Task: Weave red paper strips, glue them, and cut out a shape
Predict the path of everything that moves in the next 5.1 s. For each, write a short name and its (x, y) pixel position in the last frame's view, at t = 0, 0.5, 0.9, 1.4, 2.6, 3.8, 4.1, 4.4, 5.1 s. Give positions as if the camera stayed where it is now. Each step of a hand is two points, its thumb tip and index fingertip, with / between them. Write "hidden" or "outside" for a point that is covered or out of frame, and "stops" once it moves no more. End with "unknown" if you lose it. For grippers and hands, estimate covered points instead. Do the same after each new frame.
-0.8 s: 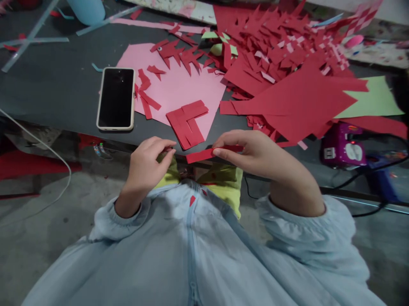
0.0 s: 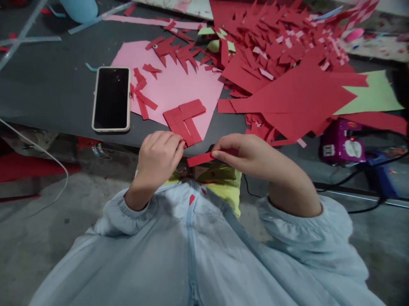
folded red paper strip: (207, 157) (208, 158) (208, 156) (208, 157) (209, 154) (193, 156) (191, 149) stops
left hand: (182, 144)/(180, 143) (180, 145)/(180, 143) (180, 146)/(180, 143) (182, 146)/(181, 143) (183, 137)/(184, 137) (183, 165)/(186, 153) (181, 156)/(182, 146) (178, 155)/(183, 149) (179, 153)/(183, 149)
right hand: (212, 154)/(214, 161) (214, 154)/(216, 161) (214, 152)/(221, 160) (215, 153)/(217, 160) (214, 149)/(223, 157) (205, 150)/(208, 157) (200, 147)/(200, 151) (198, 149)/(197, 151) (199, 147)/(199, 143)

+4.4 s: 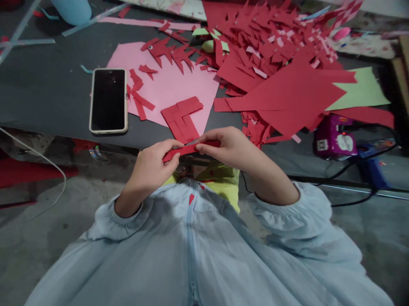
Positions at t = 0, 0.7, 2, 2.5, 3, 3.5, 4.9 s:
folded red paper strip: (190, 149) (189, 150) (189, 145) (190, 152) (188, 152) (187, 152) (181, 131)
left hand: (176, 155)/(182, 148) (178, 152)/(181, 149) (177, 145)/(177, 134) (177, 147)/(178, 132) (178, 147)/(178, 134) (176, 144)/(175, 132) (168, 140)/(174, 133)
right hand: (197, 148)/(195, 150) (197, 146)/(197, 142) (201, 140)/(194, 141) (203, 139)/(196, 134) (204, 140)/(185, 133) (202, 139)/(182, 136) (197, 123)/(195, 121)

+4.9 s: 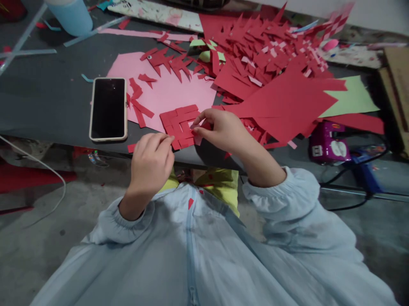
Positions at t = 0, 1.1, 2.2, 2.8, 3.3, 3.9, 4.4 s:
folded red paper strip: (180, 138) (180, 132) (189, 125) hidden hidden (173, 133) (190, 136)
woven red paper piece: (180, 126) (180, 126) (180, 124) (186, 124) (192, 118) (189, 124) (194, 130)
left hand: (168, 148)/(173, 140) (171, 150)/(173, 142) (167, 118)/(165, 114) (171, 115)/(174, 99) (189, 116)/(198, 100) (226, 144)/(216, 119) (175, 144)/(178, 134)
right hand: (196, 130)/(194, 128) (206, 119)/(205, 113) (192, 145)/(176, 135) (169, 138)/(183, 123) (192, 119)/(187, 124) (211, 115)/(207, 135) (238, 118)/(220, 127)

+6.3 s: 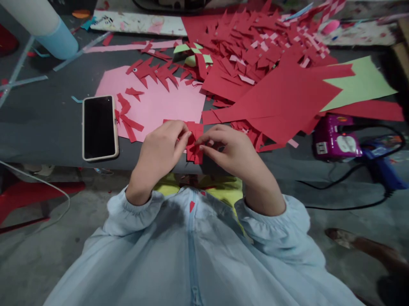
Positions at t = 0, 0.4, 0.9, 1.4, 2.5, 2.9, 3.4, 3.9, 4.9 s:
folded red paper strip: (194, 147) (187, 146) (178, 146) (174, 149) (180, 149) (172, 151) (177, 152) (184, 151) (207, 136)
woven red paper piece: (192, 139) (193, 137) (186, 137) (181, 140) (179, 139) (181, 140) (182, 142) (182, 141) (185, 138)
left hand: (188, 135)/(186, 138) (196, 137)/(194, 141) (172, 165)/(173, 154) (184, 173)/(187, 161) (177, 165)/(181, 154) (159, 157)/(162, 145) (171, 153)/(171, 152) (170, 150)/(170, 153) (203, 134)/(200, 137)
right hand: (201, 147)/(196, 146) (209, 152)/(201, 152) (209, 152)/(205, 151) (202, 155)/(195, 154) (194, 145)/(194, 141) (195, 144)/(198, 135) (195, 145)/(199, 136) (193, 154)/(199, 134) (194, 151)/(197, 135)

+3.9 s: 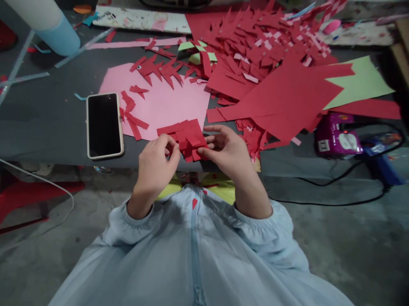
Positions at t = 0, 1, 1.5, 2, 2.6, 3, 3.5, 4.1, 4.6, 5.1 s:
folded red paper strip: (190, 148) (213, 133) (202, 147) (185, 149) (173, 149) (178, 148) (185, 148) (184, 151) (183, 154) (188, 178)
woven red paper piece: (187, 139) (191, 135) (190, 136) (187, 139) (185, 140) (185, 139) (184, 138) (165, 146) (170, 150) (180, 171)
left hand: (175, 147)/(175, 150) (211, 131)/(208, 134) (189, 152)/(188, 154) (169, 154)/(169, 157) (157, 145)/(157, 142) (181, 165)/(186, 158) (180, 154)/(184, 141) (169, 142)/(171, 145) (160, 143)/(163, 145) (173, 170)/(177, 167)
right hand: (198, 151)/(204, 131) (199, 149)/(202, 133) (203, 149)/(202, 132) (203, 138)/(203, 130) (202, 146)/(200, 133) (201, 144)/(202, 132) (195, 146)/(202, 124) (179, 169)/(172, 158) (205, 135)/(205, 126) (190, 156)/(194, 139)

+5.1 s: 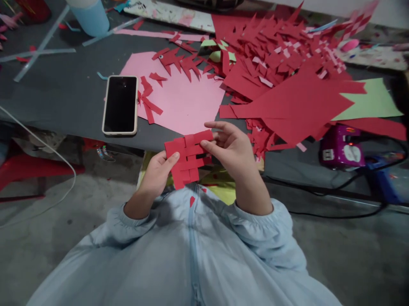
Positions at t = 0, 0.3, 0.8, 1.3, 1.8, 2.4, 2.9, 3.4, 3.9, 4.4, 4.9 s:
folded red paper strip: (194, 163) (200, 168) (211, 174) (222, 155) (222, 154) (216, 152) (217, 160) (214, 160) (213, 161) (208, 164) (202, 166)
woven red paper piece: (187, 156) (190, 162) (201, 166) (206, 148) (205, 149) (202, 148) (203, 151) (202, 152) (200, 157) (194, 164) (193, 169)
left hand: (181, 152)/(184, 153) (183, 156)/(188, 158) (193, 161)/(196, 163) (199, 144)/(199, 148) (203, 148)/(201, 153) (198, 142)/(200, 150) (197, 139)/(199, 147) (198, 140)/(199, 147) (212, 170)/(205, 159) (207, 171)/(205, 166) (207, 178)/(205, 175)
right hand: (199, 142)/(204, 128) (203, 145)/(209, 130) (220, 144)/(219, 148) (216, 162)/(213, 171) (212, 163)/(212, 171) (207, 171)/(213, 176) (201, 174)/(206, 179) (223, 161)/(219, 164) (218, 158)/(220, 160) (208, 161)/(212, 165) (205, 161)/(210, 167)

